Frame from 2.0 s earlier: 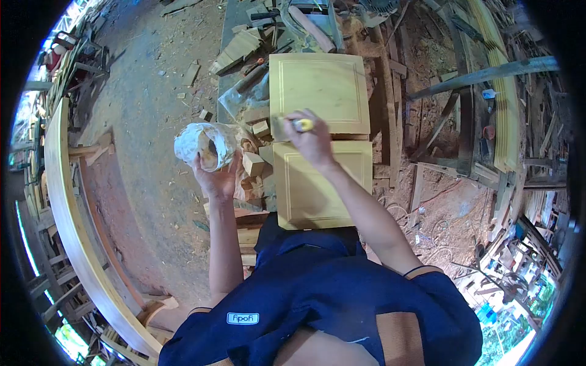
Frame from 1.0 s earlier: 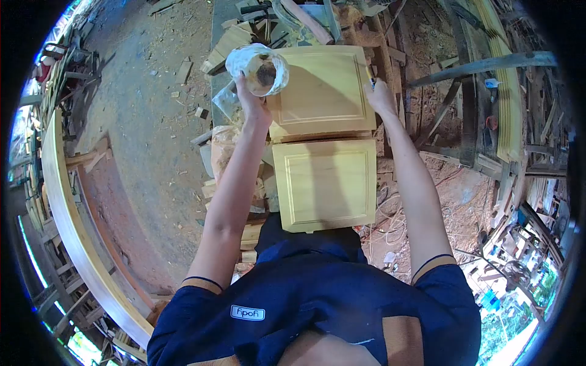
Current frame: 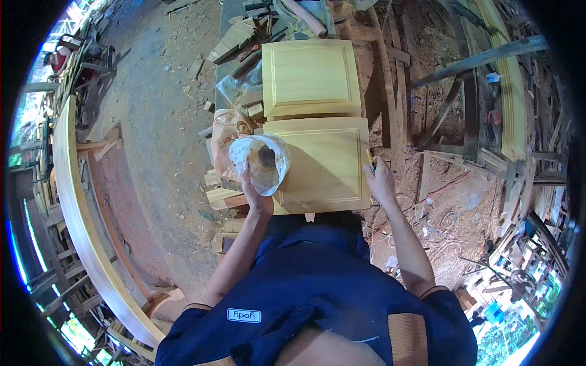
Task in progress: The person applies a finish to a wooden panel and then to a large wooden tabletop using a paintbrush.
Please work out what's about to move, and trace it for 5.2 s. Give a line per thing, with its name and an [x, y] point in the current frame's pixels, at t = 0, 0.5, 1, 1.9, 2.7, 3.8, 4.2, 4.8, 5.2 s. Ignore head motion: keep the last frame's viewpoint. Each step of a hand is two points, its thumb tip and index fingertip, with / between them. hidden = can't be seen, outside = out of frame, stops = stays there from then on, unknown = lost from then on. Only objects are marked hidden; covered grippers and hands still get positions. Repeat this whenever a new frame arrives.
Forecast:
yellow-handled paintbrush: [371, 160] [383, 135] [303, 132] [333, 101] [378, 93] [266, 77] [352, 73] [260, 55] [356, 40]
white plastic tub of finish: [259, 163] [261, 153] [258, 147] [228, 141] [231, 139] [215, 133] [219, 133] [212, 133] [214, 130]
left hand: [245, 165]/[251, 153] [243, 153]/[247, 142] [240, 148]/[231, 143] [213, 143]/[207, 141] [213, 143]/[225, 134] [200, 137]/[216, 126] [201, 138]/[219, 127] [195, 138]/[212, 126] [200, 136]/[218, 125]
right hand: [365, 166]/[373, 160] [371, 128]/[381, 123] [313, 131]/[310, 127] [327, 92]/[329, 89] [365, 92]/[369, 90] [262, 74]/[268, 78] [351, 62]/[353, 67] [252, 49]/[261, 52] [349, 28]/[357, 32]

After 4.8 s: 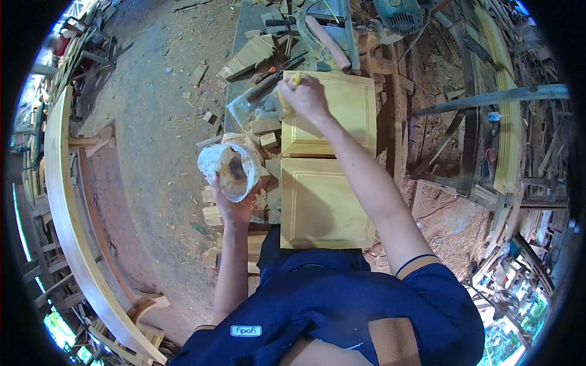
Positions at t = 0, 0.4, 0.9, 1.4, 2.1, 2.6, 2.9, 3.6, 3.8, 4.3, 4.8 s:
yellow-handled paintbrush: [288, 91] [384, 85] [292, 66] [383, 75] [292, 147] [390, 88] [376, 141] [293, 88] [348, 94] [322, 143] [408, 143]
white plastic tub of finish: [230, 169] [230, 164] [232, 159] [238, 142] [227, 157] [246, 140] [256, 122] [234, 143] [236, 141] [236, 140] [255, 106]
left hand: [213, 175]/[228, 160] [215, 169]/[233, 157] [216, 163]/[231, 152] [218, 146]/[235, 134] [209, 161]/[225, 148] [228, 144]/[244, 134] [237, 126]/[254, 117] [218, 146]/[235, 135] [218, 147]/[236, 135] [218, 145]/[236, 134] [237, 110]/[255, 102]
right hand: [282, 82]/[289, 86] [380, 73]/[386, 76] [289, 56]/[296, 61] [378, 64]/[385, 67] [295, 145]/[296, 143] [382, 88]/[383, 84] [374, 148]/[376, 142] [287, 83]/[290, 86] [348, 83]/[347, 88] [316, 138]/[320, 137] [404, 135]/[406, 137]

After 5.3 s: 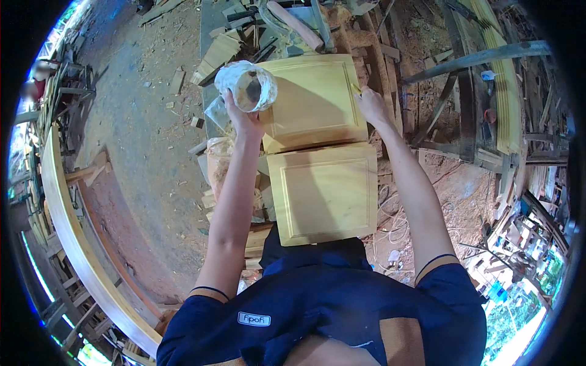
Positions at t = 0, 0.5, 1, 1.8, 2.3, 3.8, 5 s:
yellow-handled paintbrush: [357, 90] [390, 143] [384, 192] [363, 237] [359, 146] [260, 121] [359, 83]
white plastic tub of finish: [246, 87] [246, 159] [270, 212] [262, 175] [233, 168] [202, 166] [204, 161]
square wooden cabinet panel: [309, 98] [324, 151] [327, 197] stops
left hand: [225, 91]/[238, 80] [222, 167]/[228, 143] [253, 222]/[256, 199] [246, 190]/[224, 174] [217, 177]/[203, 173] [188, 174]/[199, 161] [186, 173]/[200, 154]
right hand: [354, 93]/[363, 95] [381, 149]/[388, 140] [376, 197]/[383, 191] [376, 243]/[366, 222] [358, 147]/[357, 137] [254, 123]/[259, 120] [355, 73]/[356, 76]

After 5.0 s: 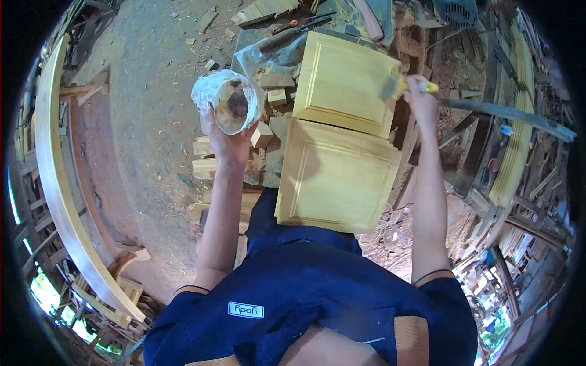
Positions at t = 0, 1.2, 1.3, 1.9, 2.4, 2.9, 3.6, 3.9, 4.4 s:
yellow-handled paintbrush: [407, 87] [394, 51] [348, 31] [422, 78] [315, 52] [408, 118] [414, 127] [416, 106] [406, 80]
white plastic tub of finish: [228, 101] [224, 109] [221, 110] [231, 106] [220, 113] [229, 112] [264, 70] [284, 53] [302, 31]
square wooden cabinet panel: [348, 83] [348, 83] [348, 83] [348, 83] [348, 83] [348, 83] [348, 83] [348, 83] [354, 73]
left hand: [205, 107]/[225, 93] [202, 115]/[221, 100] [199, 116]/[219, 100] [208, 110]/[228, 96] [198, 120]/[217, 105] [208, 117]/[227, 100] [240, 74]/[261, 67] [262, 51]/[277, 47] [281, 23]/[299, 20]
right hand: [408, 77]/[406, 80] [386, 44]/[391, 45] [342, 31]/[345, 31] [421, 67]/[419, 70] [310, 47]/[311, 47] [402, 111]/[404, 111] [418, 121]/[413, 121] [415, 105]/[416, 106] [395, 79]/[401, 83]

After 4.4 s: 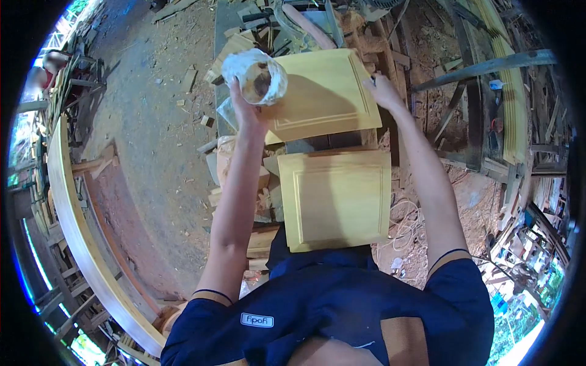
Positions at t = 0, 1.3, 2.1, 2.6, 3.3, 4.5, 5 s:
yellow-handled paintbrush: [373, 81] [399, 194] [360, 296] [346, 319] outside outside outside
white plastic tub of finish: [255, 77] [282, 215] [289, 229] [327, 294] [329, 349] outside outside
square wooden cabinet panel: [319, 94] [343, 205] [332, 220] [332, 220] [332, 220] hidden hidden
left hand: [233, 78]/[250, 67] [266, 225]/[266, 203] [279, 240]/[247, 219] [321, 305]/[300, 297] [331, 358]/[327, 349] outside outside
right hand: [362, 83]/[370, 85] [392, 202]/[398, 194] [360, 309]/[359, 288] [345, 320]/[340, 319] [339, 365]/outside outside outside

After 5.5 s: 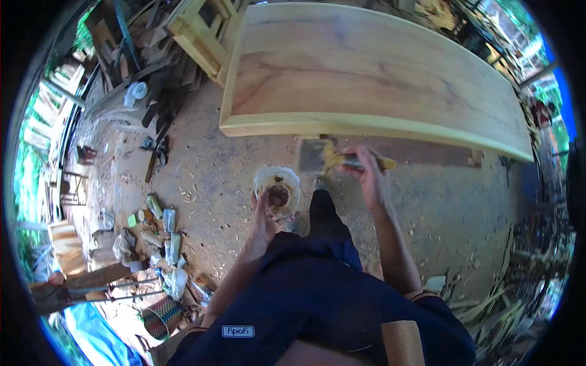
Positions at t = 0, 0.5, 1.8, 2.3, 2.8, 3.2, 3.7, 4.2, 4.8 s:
yellow-handled paintbrush: [342, 158] [308, 104] [237, 100] [379, 80] [249, 85] [286, 77] [254, 75] [298, 65] [242, 62]
white plastic tub of finish: [277, 191] [243, 158] [210, 146] [227, 143] [244, 140] [213, 137] [201, 132] [210, 117] [212, 88]
left hand: [264, 192]/[265, 186] [232, 160]/[245, 156] [200, 148]/[212, 148] unknown
right hand: [361, 152]/[350, 153] [305, 101]/[306, 101] [235, 98]/[235, 102] [374, 74]/[376, 78] [243, 81]/[246, 86] [285, 69]/[287, 75] [248, 75]/[252, 77] [296, 61]/[297, 65] [238, 62]/[239, 62]

